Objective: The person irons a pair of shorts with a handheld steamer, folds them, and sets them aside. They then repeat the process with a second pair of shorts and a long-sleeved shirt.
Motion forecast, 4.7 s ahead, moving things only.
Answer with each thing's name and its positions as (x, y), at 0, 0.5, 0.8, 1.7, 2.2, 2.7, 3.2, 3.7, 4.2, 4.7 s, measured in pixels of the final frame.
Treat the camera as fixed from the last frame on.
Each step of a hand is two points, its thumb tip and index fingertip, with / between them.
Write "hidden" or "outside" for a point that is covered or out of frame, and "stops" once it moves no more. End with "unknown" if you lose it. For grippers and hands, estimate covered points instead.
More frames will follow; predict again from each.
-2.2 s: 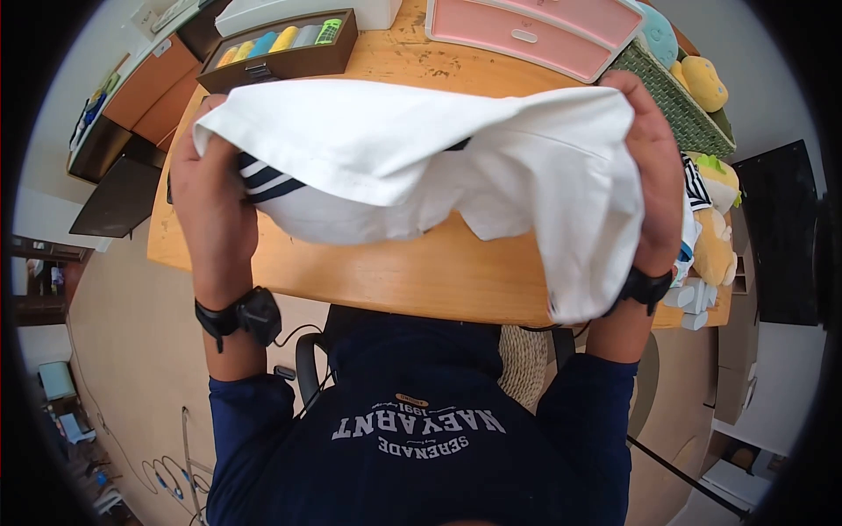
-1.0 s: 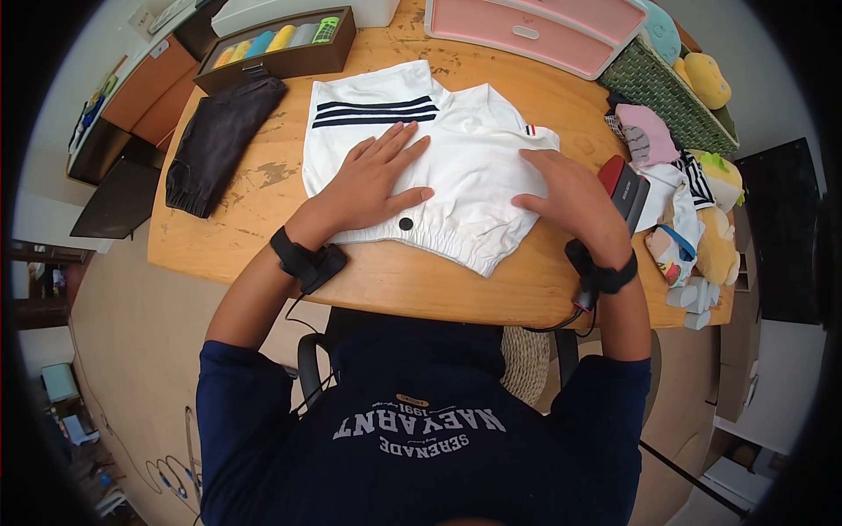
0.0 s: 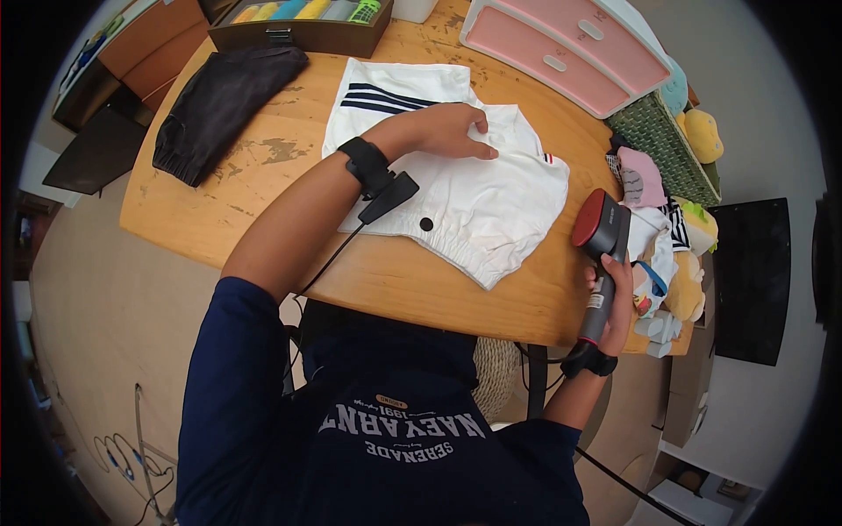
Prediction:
gray and pink handheld steamer: (605, 247) (507, 197) (470, 197) (471, 169) (486, 165) (505, 159) (511, 155) stops
left hand: (496, 159)/(477, 134) (453, 78)/(455, 93) (454, 83)/(447, 102) (454, 88)/(444, 110) (458, 92)/(442, 116) (457, 93)/(443, 116) (460, 101)/(455, 118) (459, 101)/(454, 119) stops
right hand: (604, 257)/(608, 242) (495, 231)/(537, 156) (483, 236)/(491, 167) (487, 216)/(469, 174) (488, 218)/(469, 204) (503, 205)/(484, 193) (511, 199)/(491, 188) (510, 196)/(491, 187) (514, 195)/(492, 184) (517, 194)/(495, 180)

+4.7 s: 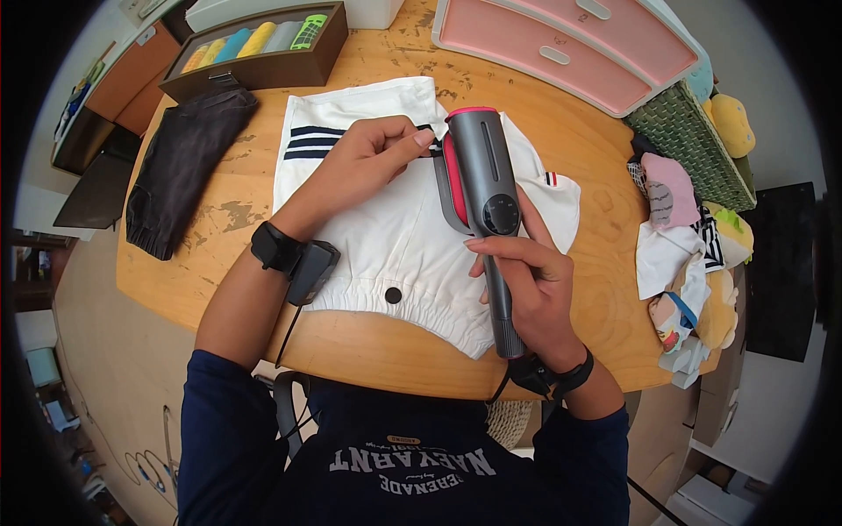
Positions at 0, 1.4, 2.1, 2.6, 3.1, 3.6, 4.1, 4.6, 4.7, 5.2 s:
gray and pink handheld steamer: (489, 205) (514, 185) (524, 187) (553, 181) (553, 182) (494, 220) (465, 244) (497, 219) (505, 216) (526, 210)
right hand: (503, 255)/(470, 245) (523, 222)/(493, 211) (534, 224)/(504, 214) (559, 214)/(531, 205) (560, 217)/(535, 208) (516, 288)/(487, 285) (486, 302)/(452, 308) (509, 276)/(479, 271) (515, 269)/(486, 264) (534, 258)/(504, 250)

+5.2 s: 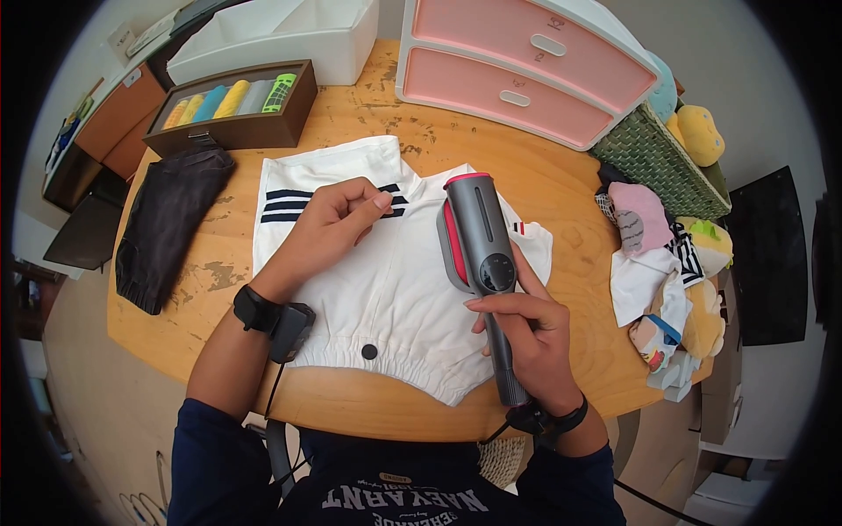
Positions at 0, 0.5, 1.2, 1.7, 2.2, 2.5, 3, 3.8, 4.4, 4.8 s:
gray and pink handheld steamer: (487, 263) (509, 262) (522, 263) (518, 268) (394, 380) (400, 369) (408, 359) (477, 305) (507, 288) (509, 285)
right hand: (499, 307)/(468, 304) (518, 308)/(492, 303) (536, 294)/(541, 234) (538, 300)/(530, 248) (458, 421)/(429, 438) (457, 418)/(427, 436) (464, 416)/(431, 430) (510, 355)/(471, 355) (526, 329)/(493, 323) (526, 327)/(495, 323)

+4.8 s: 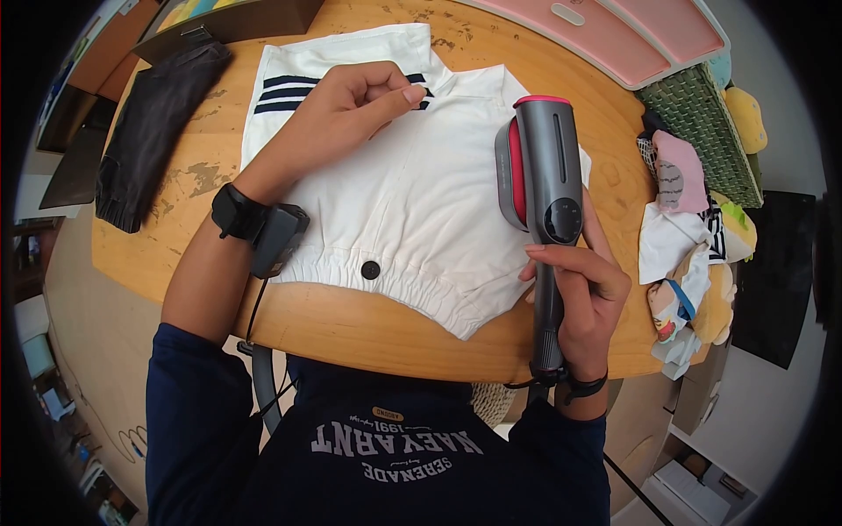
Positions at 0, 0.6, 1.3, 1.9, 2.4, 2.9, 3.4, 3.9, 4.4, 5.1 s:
gray and pink handheld steamer: (551, 208) (553, 206) (578, 202) (461, 303) (469, 287) (536, 240) (560, 224) (571, 218) (579, 212) (583, 211)
right hand: (564, 262)/(530, 251) (564, 263)/(531, 253) (590, 251)/(563, 243) (519, 372)/(506, 391) (527, 358)/(509, 377) (569, 323)/(541, 319) (582, 290)/(554, 288) (590, 277)/(561, 275) (594, 264)/(564, 253) (596, 261)/(566, 254)

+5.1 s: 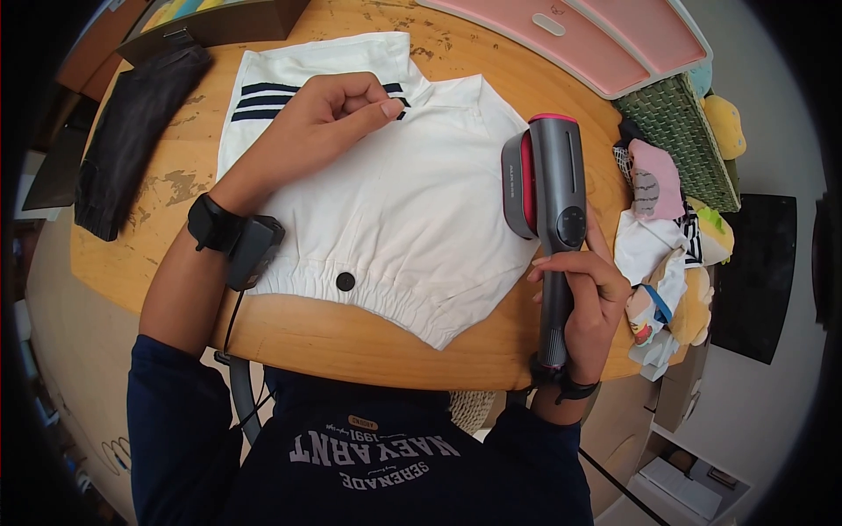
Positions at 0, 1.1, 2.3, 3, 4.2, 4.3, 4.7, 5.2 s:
gray and pink handheld steamer: (558, 221) (387, 258) (433, 195) (437, 179) (473, 113) (476, 112) (473, 118) (430, 144)
left hand: (392, 111)/(386, 125) (350, 48)/(353, 77) (381, 84)/(376, 107) (383, 99)/(397, 92) (390, 109)/(395, 114) (389, 109)/(393, 116) (383, 97)/(391, 87) (387, 100)/(395, 83)
right hand: (571, 270)/(541, 264) (460, 330)/(419, 339) (472, 265)/(427, 263) (468, 233)/(423, 233) (495, 128)/(458, 136) (497, 127)/(460, 134) (501, 136)/(465, 137) (458, 178)/(424, 183)

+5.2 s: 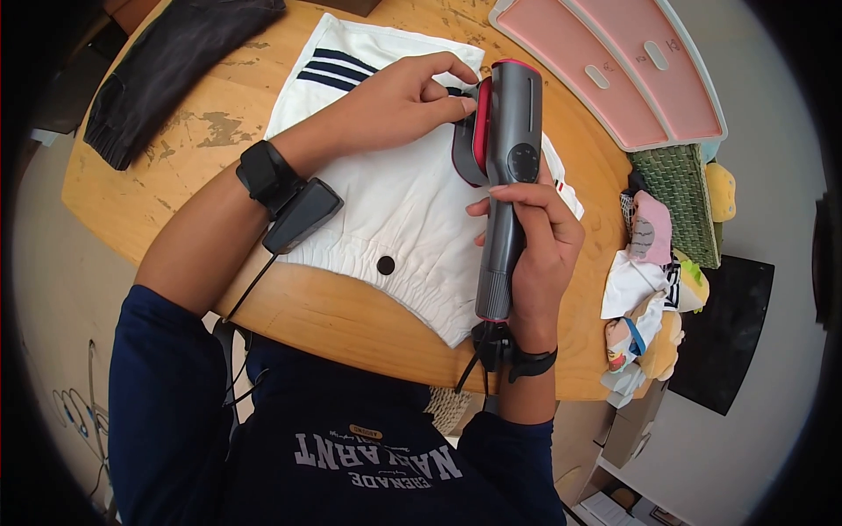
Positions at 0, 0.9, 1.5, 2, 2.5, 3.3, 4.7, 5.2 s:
gray and pink handheld steamer: (508, 160) (508, 97) (518, 96) (513, 98) (493, 101) (479, 107) (400, 256) (359, 255)
left hand: (468, 108)/(472, 94) (464, 108)/(469, 95) (469, 110)/(471, 102) (475, 108)/(470, 110) (502, 128)/(460, 151) (461, 115)/(464, 157) (397, 294)/(375, 304) (356, 301)/(340, 311)
right hand: (524, 195)/(493, 192) (516, 118)/(485, 115) (520, 109)/(488, 102) (532, 112)/(539, 90) (508, 129)/(510, 118) (523, 106)/(503, 108) (499, 112)/(484, 108) (496, 109)/(477, 108)

